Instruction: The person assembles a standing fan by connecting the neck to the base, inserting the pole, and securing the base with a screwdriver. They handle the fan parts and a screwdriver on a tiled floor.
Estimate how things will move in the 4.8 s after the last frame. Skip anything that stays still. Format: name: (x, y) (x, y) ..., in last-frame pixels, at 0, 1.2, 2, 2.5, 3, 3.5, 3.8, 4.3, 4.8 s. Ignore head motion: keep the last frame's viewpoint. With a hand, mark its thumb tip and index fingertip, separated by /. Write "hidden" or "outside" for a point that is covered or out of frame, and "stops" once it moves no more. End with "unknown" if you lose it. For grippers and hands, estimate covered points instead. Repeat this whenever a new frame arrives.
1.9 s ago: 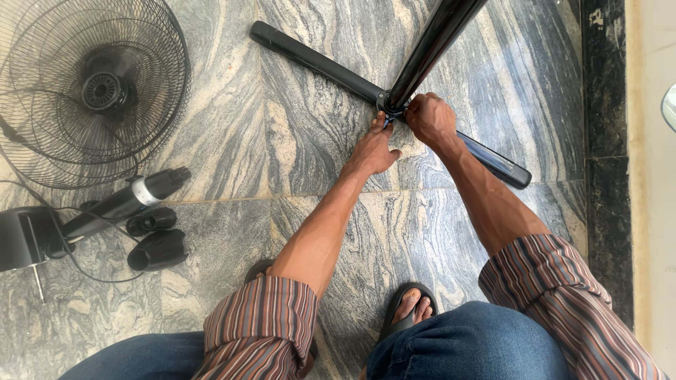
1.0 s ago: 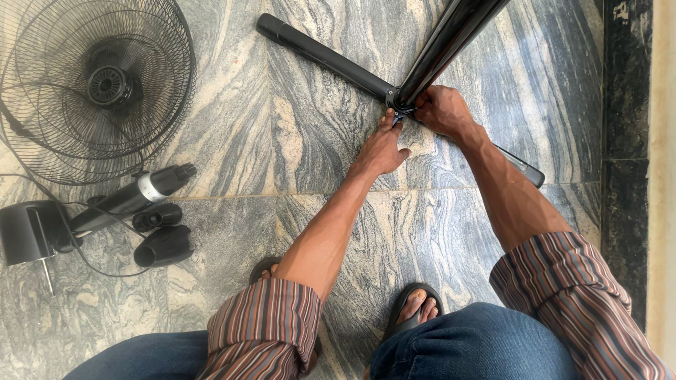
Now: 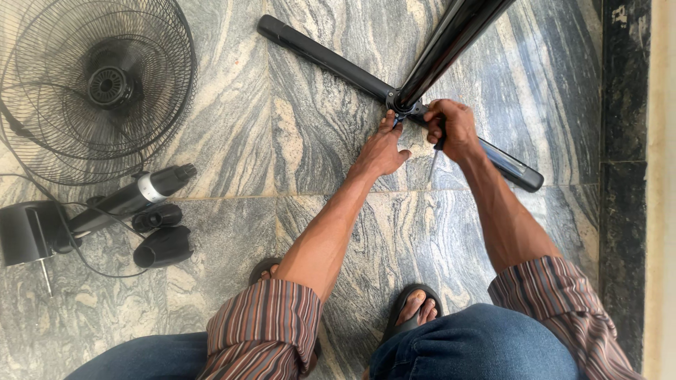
black-handled screwdriver: (437, 146) (448, 143) (522, 150) (639, 209) (666, 262) (664, 259) (637, 243) (489, 126) (433, 118)
black fan stand with cross base and pole: (402, 101) (414, 85) (410, 87) (407, 92) (408, 97) (407, 95) (415, 91) (413, 102) (410, 106)
left hand: (410, 154)/(397, 124) (407, 147)/(395, 121) (405, 147)/(394, 120) (403, 155)/(391, 126) (399, 159)/(390, 129) (399, 161)/(388, 131) (404, 156)/(396, 128) (409, 167)/(400, 136) (408, 170)/(401, 141)
right hand: (434, 109)/(431, 110) (462, 104)/(456, 110) (557, 119)/(548, 121) outside outside outside outside (491, 119)/(494, 118) (429, 117)/(433, 112)

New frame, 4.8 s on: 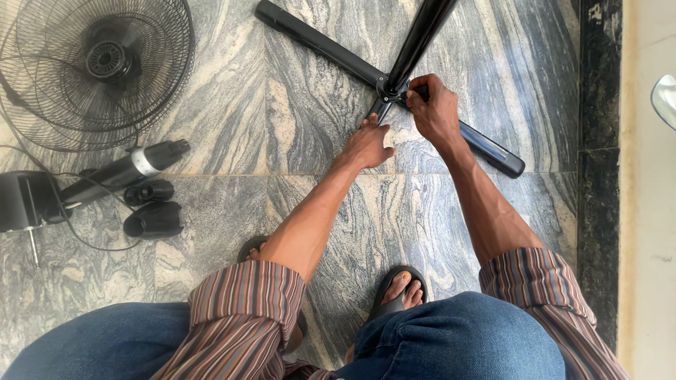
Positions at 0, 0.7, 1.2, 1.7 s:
right hand: (409, 92)/(414, 88) (405, 88)/(411, 85) (402, 87)/(409, 85) (397, 83)/(418, 98)

